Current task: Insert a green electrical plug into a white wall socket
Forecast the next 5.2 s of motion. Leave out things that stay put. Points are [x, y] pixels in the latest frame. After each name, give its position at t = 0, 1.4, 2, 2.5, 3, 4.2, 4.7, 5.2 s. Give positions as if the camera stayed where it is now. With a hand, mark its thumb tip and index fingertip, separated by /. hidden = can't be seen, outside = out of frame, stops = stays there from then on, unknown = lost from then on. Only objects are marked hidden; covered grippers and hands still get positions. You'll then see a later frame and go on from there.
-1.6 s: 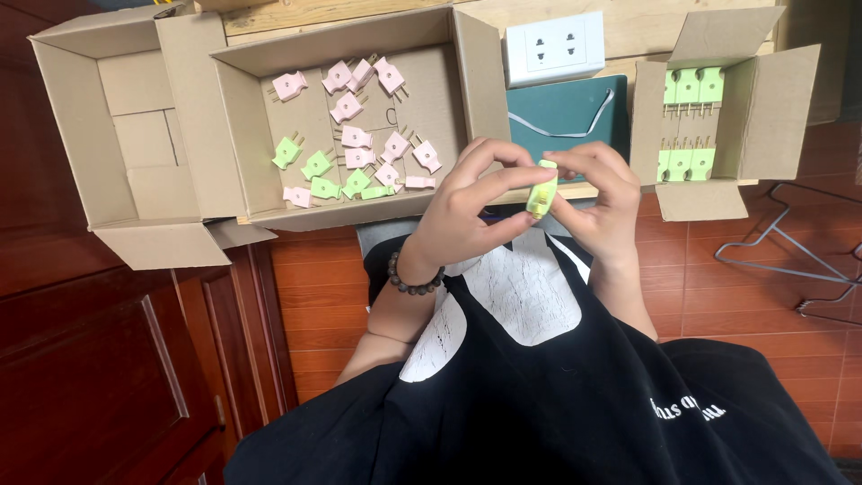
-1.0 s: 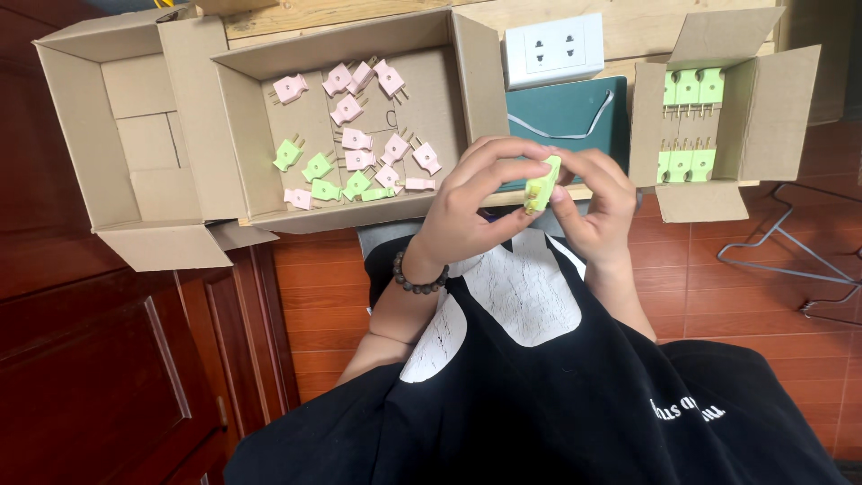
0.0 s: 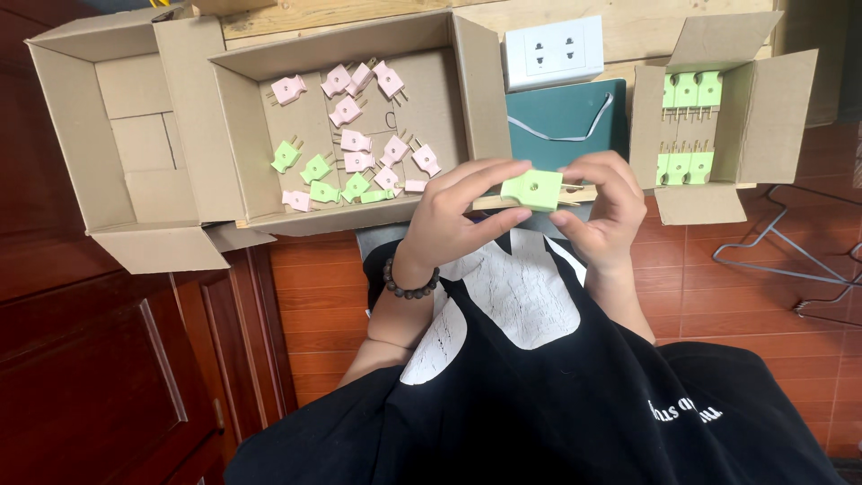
green electrical plug: [533, 189] [547, 199] [543, 189] [545, 199] [548, 195] [548, 205] [544, 201] [537, 200]
left hand: [527, 208]/[528, 166] [518, 220]/[519, 189] [520, 197]/[526, 170] [555, 208]/[561, 188] [528, 213]/[530, 181] [523, 204]/[532, 197] [521, 206]/[528, 177] [522, 194]/[535, 161]
right hand: [547, 214]/[560, 172] [563, 217]/[561, 181] [547, 206]/[569, 173] [518, 198]/[529, 160] [558, 211]/[562, 171] [556, 214]/[570, 210] [547, 217]/[580, 179] [537, 219]/[557, 194]

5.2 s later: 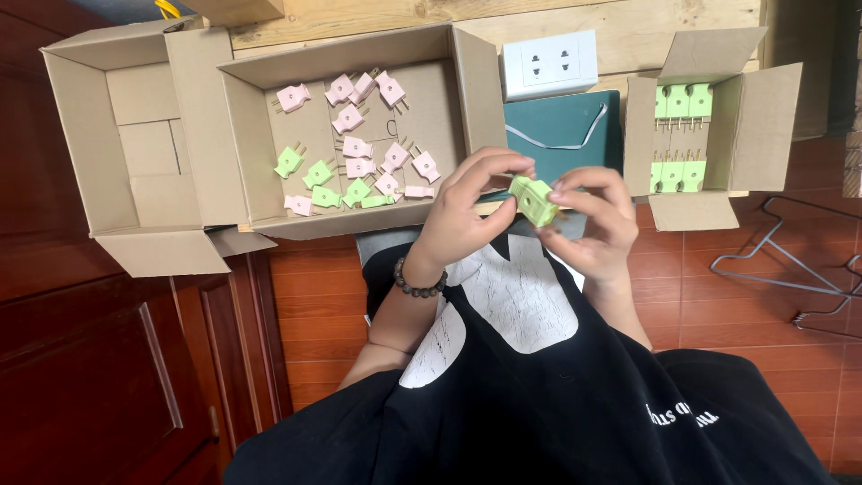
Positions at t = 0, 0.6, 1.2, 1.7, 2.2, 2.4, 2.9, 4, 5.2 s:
green electrical plug: [533, 201] [536, 210] [543, 196] [544, 194] [541, 198] [542, 200] [536, 201] [532, 207] [535, 56]
left hand: [518, 194]/[530, 161] [545, 218]/[548, 188] [524, 204]/[530, 180] [541, 220]/[538, 169] [537, 214]/[540, 180] [535, 213]/[544, 184] [539, 215]/[547, 185] [543, 222]/[531, 169] [532, 68]/[516, 57]
right hand: [533, 219]/[552, 195] [523, 204]/[540, 170] [548, 215]/[564, 189] [549, 217]/[564, 217] [545, 204]/[580, 168] [541, 203]/[571, 160] [546, 210]/[557, 183] [532, 211]/[548, 188] [526, 104]/[548, 61]

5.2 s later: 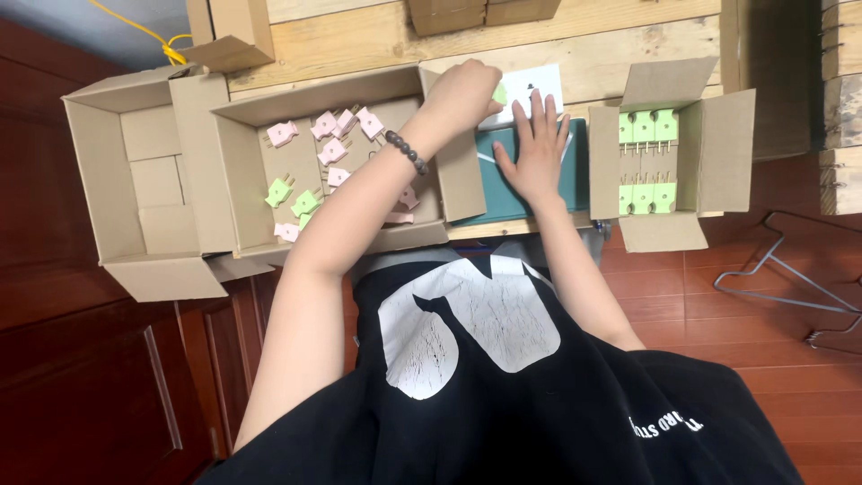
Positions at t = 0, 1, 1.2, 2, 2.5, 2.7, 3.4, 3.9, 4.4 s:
green electrical plug: [500, 96] [513, 80] [516, 77] hidden hidden hidden hidden hidden [533, 66]
left hand: [498, 107]/[482, 97] [496, 101]/[504, 96] [505, 85]/[524, 70] [548, 95]/[554, 108] [528, 103]/[535, 93] [540, 94]/[543, 70] [519, 88]/[539, 81] [541, 93]/[550, 92] [549, 82]/[536, 61]
right hand: [495, 139]/[513, 100] [497, 145]/[512, 104] [497, 145]/[511, 104] [494, 149]/[541, 112] [493, 146]/[517, 116] stops

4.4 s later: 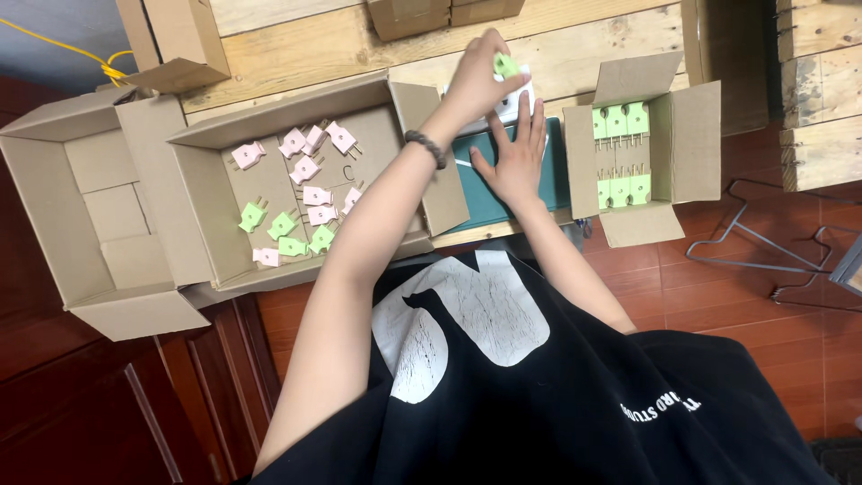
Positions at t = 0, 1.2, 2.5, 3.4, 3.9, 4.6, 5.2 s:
green electrical plug: [505, 65] [496, 220] hidden hidden [508, 86] [501, 128] [634, 141]
left hand: [523, 80]/[507, 60] [497, 231]/[498, 195] [473, 105]/[478, 92] [503, 77]/[514, 88] [505, 102]/[502, 90] [505, 152]/[507, 105] [448, 199]/[452, 173]
right hand: [472, 146]/[488, 114] [502, 230]/[512, 213] [464, 158]/[484, 121] [460, 161]/[483, 129] [464, 158]/[485, 124] [519, 157]/[529, 123] [629, 154]/[637, 140]

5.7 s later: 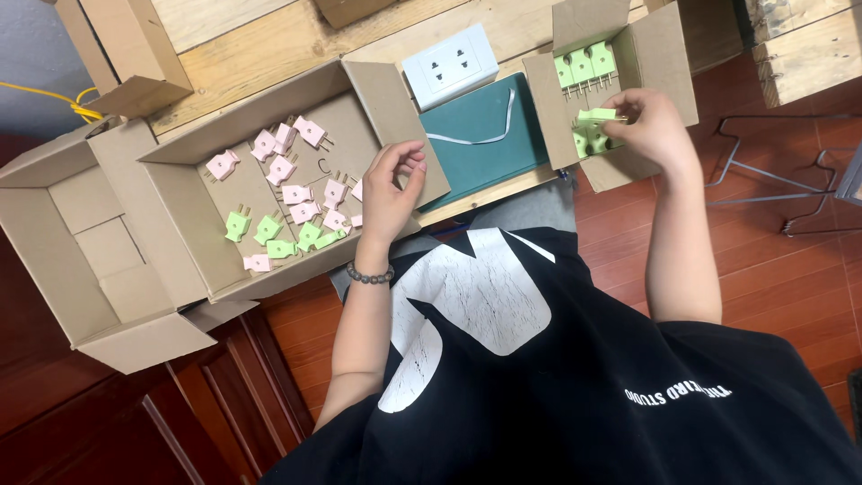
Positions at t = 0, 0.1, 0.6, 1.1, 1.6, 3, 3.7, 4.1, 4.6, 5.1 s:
green electrical plug: [597, 117] [598, 120] [585, 138] [580, 141] hidden hidden hidden hidden hidden hidden
green electrical plug: [236, 225] [236, 225] [236, 225] [236, 225] hidden [361, 225] [422, 230] [434, 235] stops
left hand: [420, 164]/[423, 146] [420, 164]/[425, 149] [418, 165]/[425, 152] [416, 167]/[422, 155] [249, 169]/[253, 151] [364, 234]/[344, 206] [416, 232]/[401, 208] [423, 257]/[414, 219] [430, 226]/[421, 202] [437, 254]/[424, 227]
right hand: [601, 127]/[602, 115] [598, 130]/[601, 116] [587, 139]/[576, 126] [580, 140]/[567, 116] [570, 134]/[573, 98] [453, 283]/[491, 251] [452, 252]/[459, 218] [472, 245]/[470, 222] [449, 251]/[452, 224] [430, 223]/[415, 193]

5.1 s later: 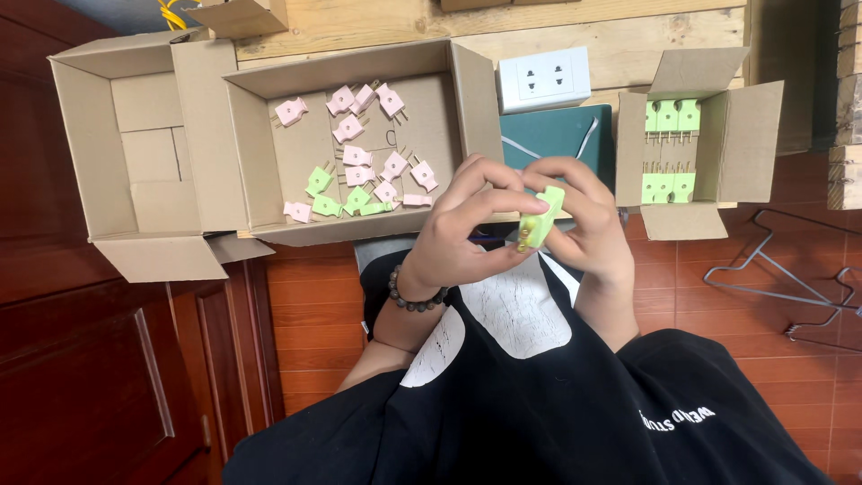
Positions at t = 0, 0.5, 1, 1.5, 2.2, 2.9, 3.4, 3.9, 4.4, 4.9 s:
green electrical plug: [540, 218] [542, 219] [552, 198] [544, 199] [539, 194] [547, 190] [552, 196] [543, 196] [545, 206] [551, 198]
left hand: [539, 237]/[542, 207] [542, 222]/[551, 195] [531, 215]/[534, 174] [534, 219]/[538, 182] [537, 206]/[552, 175] [516, 196]/[520, 158] [526, 209]/[524, 156] [508, 194]/[518, 152] [541, 223]/[547, 196] [530, 212]/[531, 173]
right hand: [525, 209]/[520, 177] [525, 212]/[527, 176] [567, 209]/[569, 179] [554, 201]/[564, 178] [540, 214]/[562, 173] [549, 220]/[577, 176] [563, 222]/[577, 177] [549, 221]/[571, 183] [543, 223]/[545, 176] [560, 221]/[570, 178]

